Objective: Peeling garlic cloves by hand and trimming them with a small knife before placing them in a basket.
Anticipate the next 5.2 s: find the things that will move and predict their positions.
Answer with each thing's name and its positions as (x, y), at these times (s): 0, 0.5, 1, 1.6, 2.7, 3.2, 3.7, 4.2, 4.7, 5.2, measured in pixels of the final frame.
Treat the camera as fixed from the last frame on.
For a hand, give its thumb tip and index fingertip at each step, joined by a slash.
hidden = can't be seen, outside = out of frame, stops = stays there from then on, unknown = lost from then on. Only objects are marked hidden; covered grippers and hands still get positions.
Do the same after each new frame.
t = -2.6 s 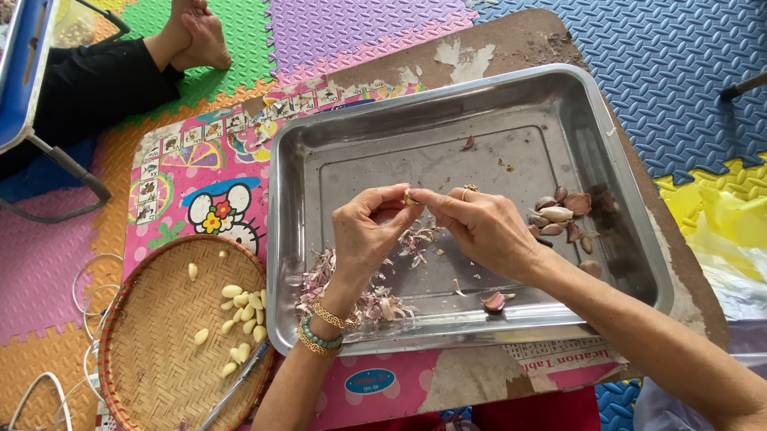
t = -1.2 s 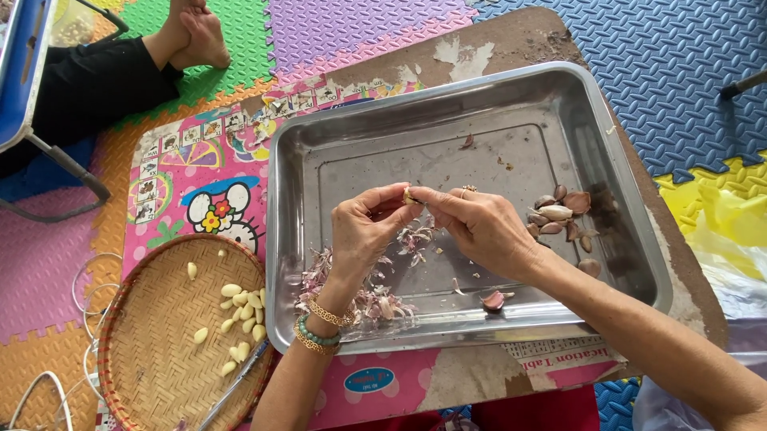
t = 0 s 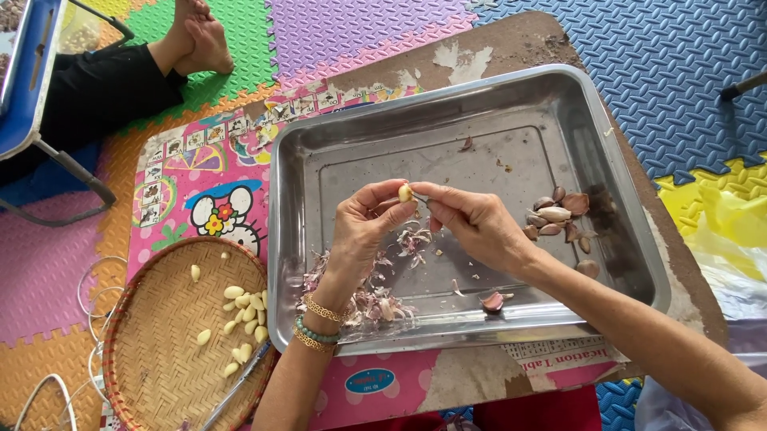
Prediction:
plump peeled garlic clove: (405, 193) (407, 196) (405, 196) (405, 196) (402, 184) (399, 186) (403, 188) (409, 192) (410, 194) (254, 215)
small black-handled knife: (423, 200) (424, 204) (422, 203) (421, 203) (432, 193) (424, 196) (422, 199) (432, 199) (433, 195) (499, 192)
left hand: (417, 206)/(406, 181) (419, 210)/(409, 185) (419, 209)/(407, 183) (418, 209)/(406, 183) (397, 195)/(397, 172) (391, 196)/(395, 178) (394, 198)/(401, 180) (401, 201)/(407, 184) (402, 201)/(411, 187) (251, 227)/(243, 202)
right hand: (436, 206)/(416, 185) (434, 207)/(413, 191) (434, 205)/(413, 190) (434, 207)/(413, 190) (439, 196)/(428, 181) (436, 207)/(417, 178) (433, 206)/(413, 178) (436, 203)/(419, 174) (440, 195)/(420, 182) (452, 188)/(437, 188)

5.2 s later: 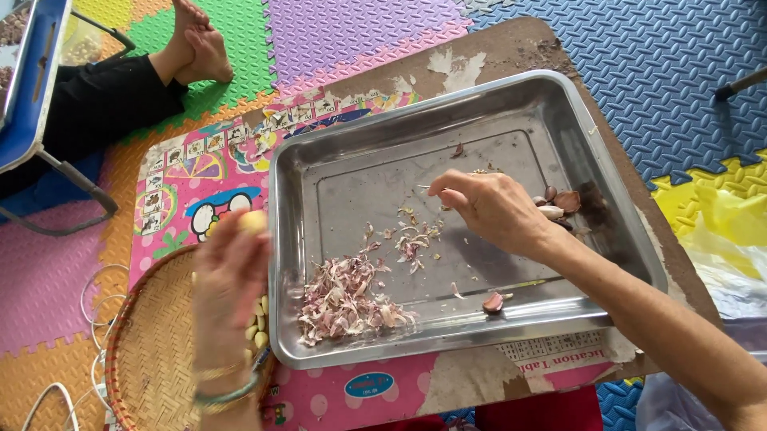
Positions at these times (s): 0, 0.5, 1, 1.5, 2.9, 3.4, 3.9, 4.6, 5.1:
plump peeled garlic clove: (253, 223) (200, 309) (225, 309) hidden (221, 321) stops
small black-handled knife: (492, 196) (551, 192) (554, 229) (487, 205) (459, 198) (451, 209) (449, 216) (416, 215) (415, 213)
small slender garlic clove: hidden hidden hidden (467, 205) (425, 207) (422, 218) (416, 215) (399, 203) (399, 202)
left hand: (250, 234)/(242, 209) (202, 321)/(197, 302) (227, 320)/(217, 300) (276, 279)/(263, 256) (419, 213)/(423, 195) (419, 226)/(420, 206) (411, 220)/(416, 202) (391, 206)/(396, 187) (393, 204)/(393, 188)
right hand: (446, 193)/(432, 194) (534, 200)/(555, 206) (537, 235)/(538, 217) (464, 219)/(461, 222) (433, 202)/(428, 201) (426, 221)/(425, 212) (426, 225)/(423, 204) (429, 221)/(407, 201) (429, 219)/(406, 198)

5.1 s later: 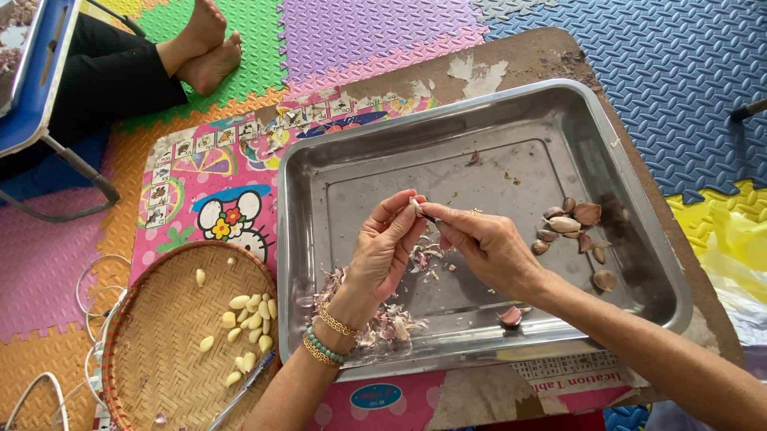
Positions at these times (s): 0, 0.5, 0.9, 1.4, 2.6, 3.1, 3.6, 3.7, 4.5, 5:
small black-handled knife: (434, 219) (433, 219) (431, 221) (435, 221) (449, 208) (448, 207) (450, 207) (445, 207) (437, 218) (435, 220)
small slender garlic clove: (416, 207) (415, 208) (415, 209) (419, 215) (423, 219) (425, 222) (422, 219) (421, 217) (416, 207) (416, 206)
left hand: (409, 209)/(410, 192) (411, 211)/(410, 196) (409, 209)/(409, 196) (414, 213)/(418, 200) (409, 218)/(420, 204) (417, 223)/(425, 210) (417, 221)/(423, 202) (414, 219)/(421, 199) (410, 213)/(411, 191) (415, 215)/(412, 194)
right hand: (447, 226)/(425, 203) (448, 225)/(425, 204) (441, 227)/(422, 208) (447, 227)/(429, 214) (462, 211)/(440, 195) (459, 211)/(439, 196) (459, 209)/(441, 202) (456, 214)/(442, 203) (450, 224)/(428, 203) (445, 227)/(427, 201)

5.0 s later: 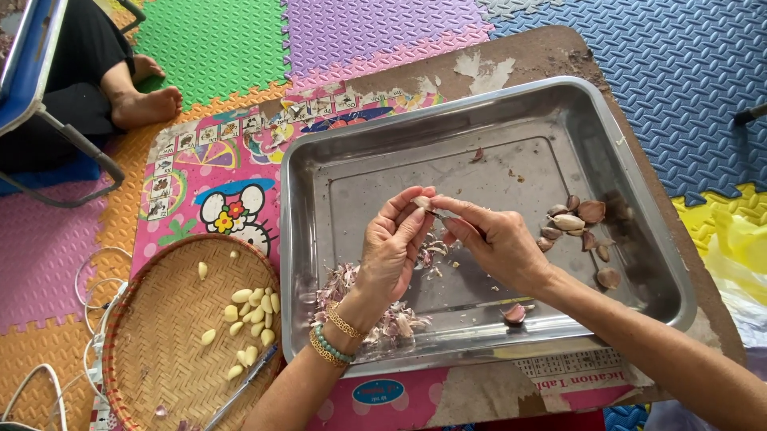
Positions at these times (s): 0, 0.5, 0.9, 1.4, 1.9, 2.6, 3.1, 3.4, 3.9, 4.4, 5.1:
small black-handled knife: (441, 217) (441, 215) (437, 216) (441, 219) (450, 205) (449, 213) (444, 209) (447, 208) (462, 201) (447, 220) (449, 215)
small slender garlic clove: (422, 202) (422, 202) (422, 204) (424, 207) (427, 211) (429, 212) (431, 213) (430, 212) (429, 210) (428, 214) (431, 216)
left hand: (421, 211)/(419, 190) (420, 211)/(418, 190) (421, 211)/(418, 192) (422, 212)/(422, 193) (425, 214)/(429, 191) (422, 214)/(431, 199) (437, 218)/(433, 199) stops
right hand: (451, 224)/(434, 197) (450, 222)/(433, 197) (450, 222)/(431, 201) (457, 226)/(435, 209) (466, 210)/(447, 198) (459, 219)/(446, 180) (461, 214)/(440, 201) (463, 213)/(442, 205) (467, 200)/(454, 200) (459, 223)/(438, 202) (458, 217)/(439, 208)

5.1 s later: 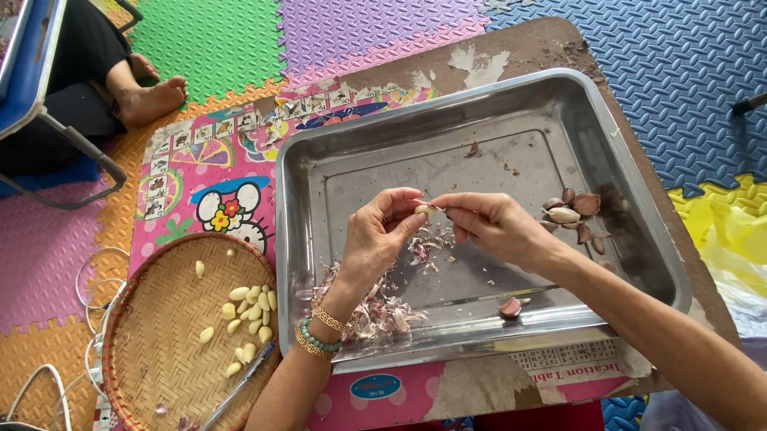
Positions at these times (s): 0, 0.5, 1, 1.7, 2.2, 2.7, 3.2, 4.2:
small black-handled knife: (442, 210) (475, 228) (450, 213) (444, 209) (440, 201) stops
small slender garlic clove: (424, 211) (422, 205) (430, 217) (430, 212) (417, 193) (421, 195) stops
left hand: (429, 217)/(422, 193) (424, 208)/(420, 191) (438, 224)/(433, 207) (424, 213)/(429, 197) (410, 200)/(411, 187) (416, 201)/(417, 186) stops

